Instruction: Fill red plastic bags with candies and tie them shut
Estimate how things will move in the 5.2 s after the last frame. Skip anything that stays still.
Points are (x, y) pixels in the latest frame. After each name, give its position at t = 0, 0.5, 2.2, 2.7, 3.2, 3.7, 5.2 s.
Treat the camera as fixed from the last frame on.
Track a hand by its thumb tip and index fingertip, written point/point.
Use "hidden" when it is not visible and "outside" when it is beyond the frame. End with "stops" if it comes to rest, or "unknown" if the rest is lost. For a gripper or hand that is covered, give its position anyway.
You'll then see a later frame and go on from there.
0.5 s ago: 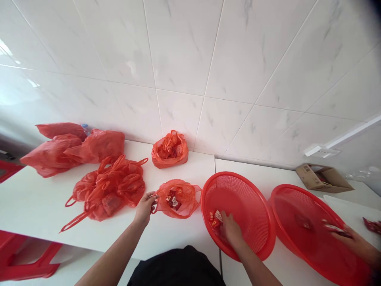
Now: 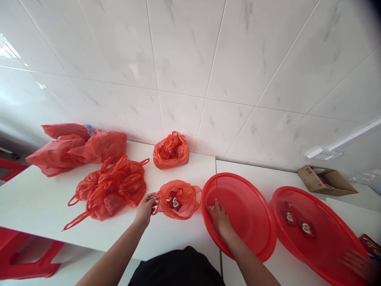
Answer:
small red plastic bag: (178, 200) (178, 201) (176, 201) (174, 200) (168, 191) (163, 196) (163, 209)
handful of wrapped candies: (213, 210) (222, 206) (172, 204) (172, 204) (166, 197) hidden hidden
left hand: (158, 197)/(156, 195) (159, 197)/(156, 196) (157, 199)/(152, 193) (154, 198)/(152, 188) (150, 176)/(152, 163) (138, 174)/(145, 166) (166, 192)/(167, 193)
right hand: (214, 220)/(208, 206) (221, 208)/(219, 208) (216, 209)/(217, 213) (194, 189)/(193, 183) (194, 173)/(195, 180) (200, 186)/(203, 192) (166, 200)/(162, 189)

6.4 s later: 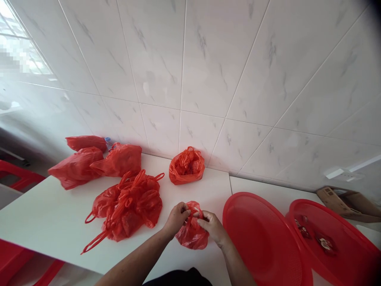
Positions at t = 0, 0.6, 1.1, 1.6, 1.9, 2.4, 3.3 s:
small red plastic bag: (193, 229) (193, 228) (189, 225) (189, 230) (189, 233) (190, 234) (178, 228)
left hand: (190, 211)/(187, 213) (185, 220)/(182, 221) (166, 225)/(164, 225) unknown
right hand: (199, 217)/(195, 216) (203, 215)/(199, 209) (205, 213)/(211, 203) (188, 229)/(192, 221) unknown

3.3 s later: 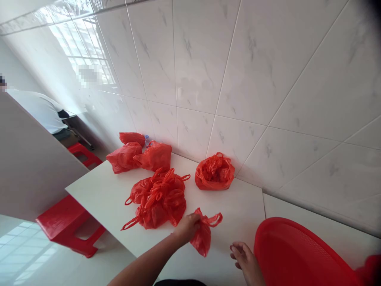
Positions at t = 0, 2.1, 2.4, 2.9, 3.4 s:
small red plastic bag: hidden (216, 171) (224, 221) (230, 231) (233, 251)
left hand: (196, 226)/(201, 227) (205, 175)/(208, 172) (219, 220)/(223, 217) (199, 210)/(199, 207) (208, 231)/(212, 233)

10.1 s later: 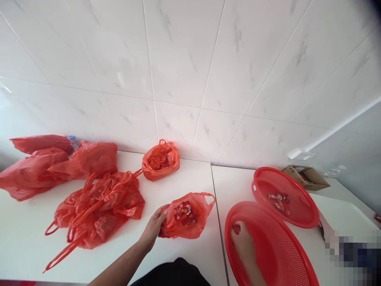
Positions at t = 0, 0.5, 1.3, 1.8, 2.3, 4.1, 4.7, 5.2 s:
small red plastic bag: (186, 216) (185, 217) (181, 209) (186, 225) (184, 230) (185, 204) (187, 203) (183, 201)
handful of red and white wrapped candies: (184, 213) (181, 212) (179, 220) (177, 230) hidden hidden hidden hidden
left hand: (169, 210)/(171, 205) (170, 211)/(170, 204) (149, 207)/(159, 188) (171, 207)/(186, 188) (182, 215)/(187, 215) (180, 204)/(184, 201) (179, 204)/(183, 199) (169, 195)/(172, 198)
right hand: (231, 224)/(233, 225) (205, 202)/(212, 192) (213, 195)/(212, 198) (201, 197)/(196, 190) (186, 200)/(188, 215) unknown

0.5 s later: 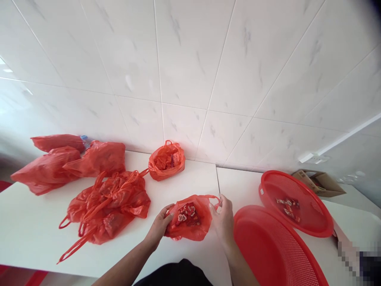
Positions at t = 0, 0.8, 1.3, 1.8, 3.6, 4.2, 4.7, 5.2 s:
small red plastic bag: (190, 218) (187, 210) (192, 226) (190, 232) (190, 206) (192, 204) (188, 203) (179, 211)
handful of red and white wrapped candies: (187, 214) (186, 222) (185, 231) hidden hidden hidden hidden hidden
left hand: (175, 212)/(175, 205) (155, 206)/(165, 189) (177, 208)/(193, 190) (188, 217)/(193, 216) (185, 205)/(189, 202) (184, 206)/(188, 201) (174, 195)/(177, 198) (176, 200)/(178, 202)
right hand: (211, 204)/(218, 195) (219, 198)/(217, 201) (207, 199)/(202, 192) (192, 201)/(194, 216) unknown

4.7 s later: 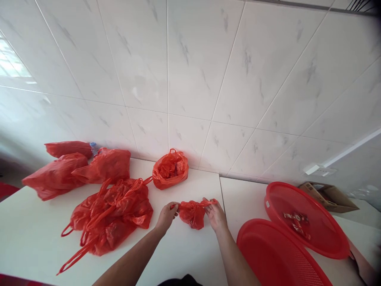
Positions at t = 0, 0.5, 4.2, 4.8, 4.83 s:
small red plastic bag: (192, 214) (183, 223) hidden hidden hidden
open red bag of spare bags: (170, 170) (170, 170) (201, 181) (199, 190) (199, 189)
left hand: (178, 205)/(180, 209) (180, 211)/(182, 213) (185, 190)/(182, 179) (186, 206)/(178, 193) (186, 206)/(178, 194)
right hand: (211, 200)/(210, 204) (191, 213)/(189, 211) unknown

